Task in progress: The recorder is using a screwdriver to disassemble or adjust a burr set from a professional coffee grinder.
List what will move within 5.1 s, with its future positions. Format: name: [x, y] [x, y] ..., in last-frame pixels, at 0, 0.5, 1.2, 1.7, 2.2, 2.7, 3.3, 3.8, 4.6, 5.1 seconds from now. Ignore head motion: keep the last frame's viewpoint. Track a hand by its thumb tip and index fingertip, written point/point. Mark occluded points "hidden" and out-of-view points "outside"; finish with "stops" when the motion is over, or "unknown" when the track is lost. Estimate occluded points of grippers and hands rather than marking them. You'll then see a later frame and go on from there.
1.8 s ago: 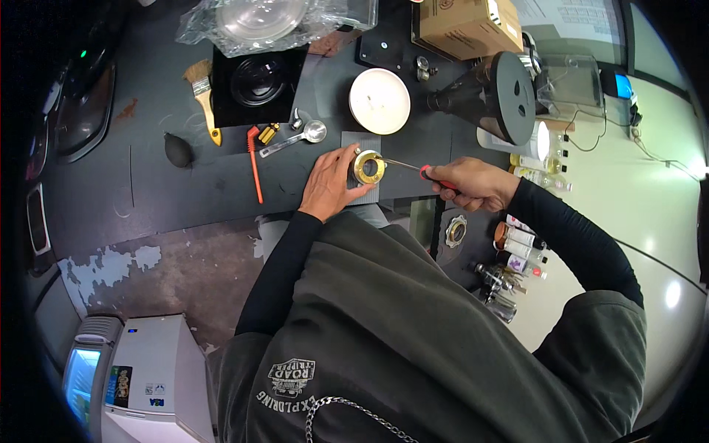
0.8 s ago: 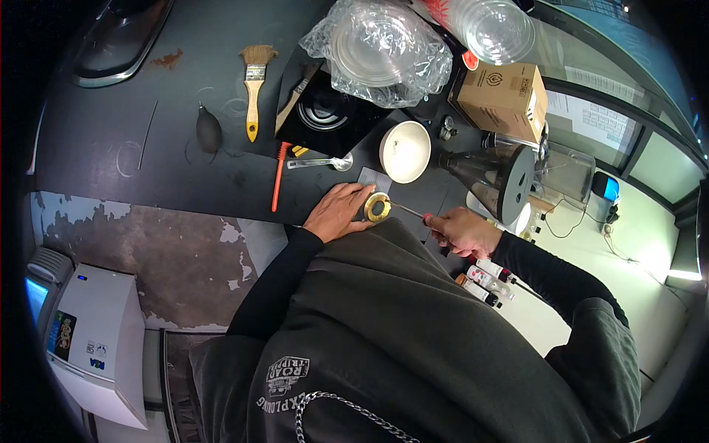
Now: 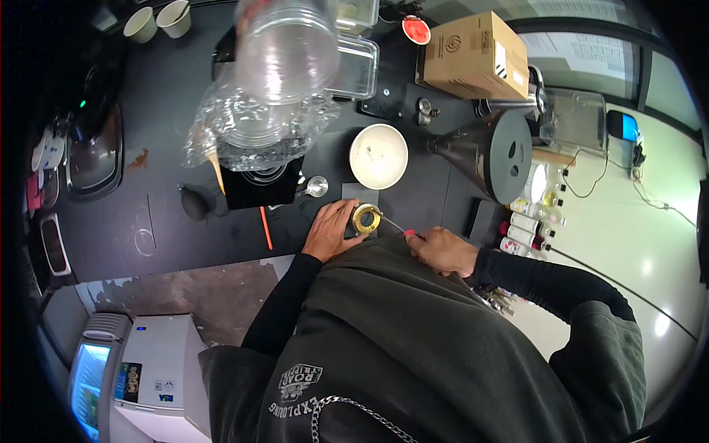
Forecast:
red and black screwdriver: [408, 233] [409, 227] [414, 230] [427, 234] [425, 236] [424, 232] [422, 238] [426, 239] [425, 232] [424, 228]
left hand: [362, 235]/[357, 200] [396, 240]/[407, 203] [413, 243]/[414, 226] [429, 241]/[428, 227] [431, 238]/[428, 227] [435, 227]/[423, 226] [432, 234]/[424, 229] [427, 246]/[439, 223] [437, 228]/[432, 216] [426, 228]/[424, 204]
right hand: [406, 235]/[421, 261] [404, 230]/[432, 254] [422, 238]/[429, 260] [425, 240]/[430, 246] [419, 242]/[430, 235] [418, 241]/[429, 230] [418, 247]/[437, 242] [420, 249]/[441, 245] [426, 243]/[441, 232] [429, 242]/[431, 221]

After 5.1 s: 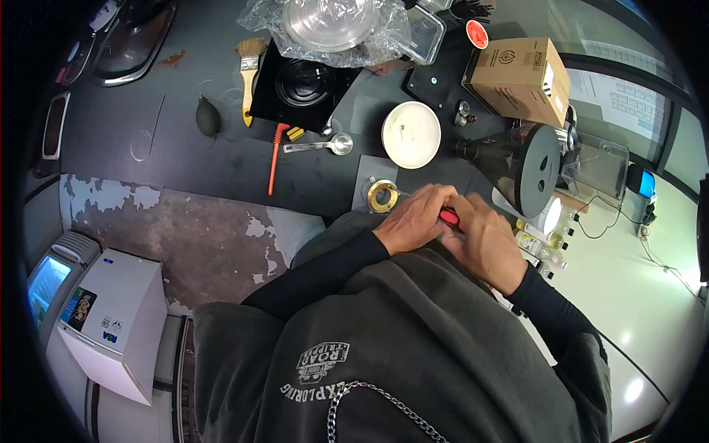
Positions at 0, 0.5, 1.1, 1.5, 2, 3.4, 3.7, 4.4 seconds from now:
red and black screwdriver: [443, 215] [442, 205] [453, 212] [455, 229] stops
left hand: [443, 220]/[448, 192] [432, 217]/[442, 197] [454, 222]/[451, 210] [449, 237]/[447, 225] [450, 237]/[450, 222] [453, 229]/[455, 221] stops
right hand: [447, 229]/[454, 207] [455, 219]/[464, 203] [452, 222]/[469, 233] [444, 234]/[466, 253] [442, 232]/[470, 242] [443, 237]/[471, 234] [443, 239]/[473, 232] [444, 238]/[473, 223]

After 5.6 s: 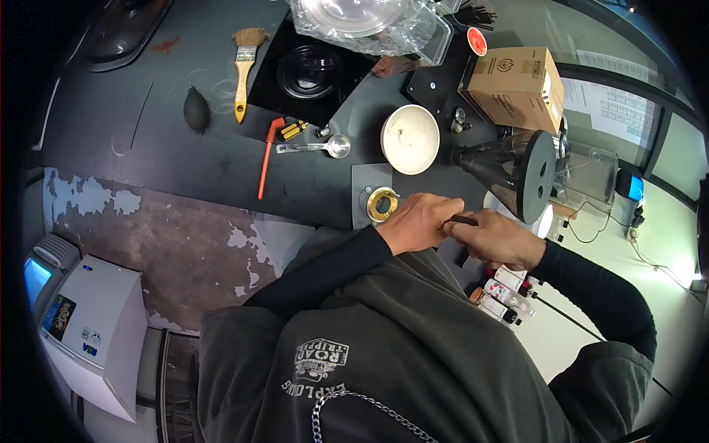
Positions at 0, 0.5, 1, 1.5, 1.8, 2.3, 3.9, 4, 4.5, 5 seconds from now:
red and black screwdriver: [452, 218] [451, 216] [455, 222] [453, 227] [450, 230] [445, 231] [432, 187] stops
silver carrier with gold grinder burr: [381, 204] [381, 204] [381, 204] [381, 204] [381, 204] [381, 204] [367, 201] [369, 202] [367, 212] [406, 231]
left hand: [454, 225]/[453, 213] [452, 237]/[461, 222] [454, 246]/[462, 228] [462, 243]/[463, 228] [462, 236]/[462, 226] [457, 234]/[454, 217] [362, 225]/[363, 178] [366, 222]/[369, 176] [357, 187]/[370, 219] [397, 251]/[413, 202]
right hand: [447, 228]/[461, 245] [449, 231]/[474, 248] [451, 244]/[472, 246] [451, 246]/[473, 244] [455, 248]/[480, 233] [449, 247]/[473, 227] [418, 200]/[425, 199] [418, 200]/[425, 200] [420, 200]/[424, 199] [426, 228]/[419, 209]

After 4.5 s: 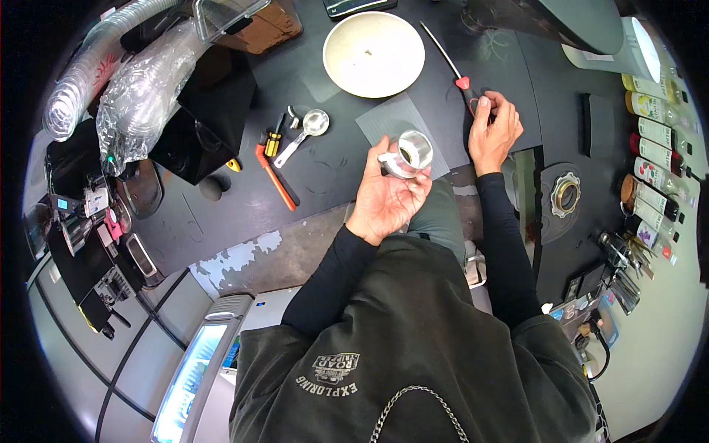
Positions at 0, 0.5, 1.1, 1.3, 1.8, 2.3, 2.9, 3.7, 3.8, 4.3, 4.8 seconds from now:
silver carrier with gold grinder burr: [409, 154] [428, 165] [459, 179] [456, 183] [446, 185] [450, 205] [451, 212] [373, 159] [375, 165] [381, 175] [373, 174]
left hand: [379, 137]/[425, 157] [445, 191]/[414, 123] [459, 222]/[448, 147] [460, 227]/[447, 151] [439, 230]/[438, 174] [440, 246]/[416, 188] [440, 253]/[421, 193] [337, 153]/[401, 147] [333, 155]/[406, 152] [338, 162]/[417, 162] [328, 162]/[410, 162]
right hand: [479, 98]/[486, 93] [479, 137]/[464, 115] [521, 157]/[438, 135] [521, 156]/[437, 133] [500, 153]/[427, 140] [506, 156]/[423, 153] [513, 163]/[425, 156] [452, 150]/[434, 145] [456, 153]/[436, 149] [455, 165]/[437, 156] [435, 205]/[436, 171]

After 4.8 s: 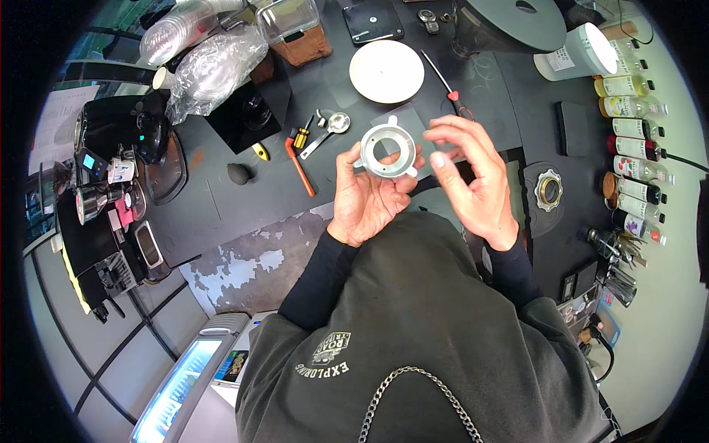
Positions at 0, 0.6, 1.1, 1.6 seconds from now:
silver carrier with gold grinder burr: [388, 151] [389, 158] [391, 170] [397, 187]
left hand: [354, 141]/[415, 145] [345, 143]/[403, 139] [322, 155]/[402, 146] [302, 183]/[389, 154]
right hand: [434, 158]/[434, 135] [398, 212]/[393, 176] [407, 218]/[417, 156] [409, 233]/[431, 163]

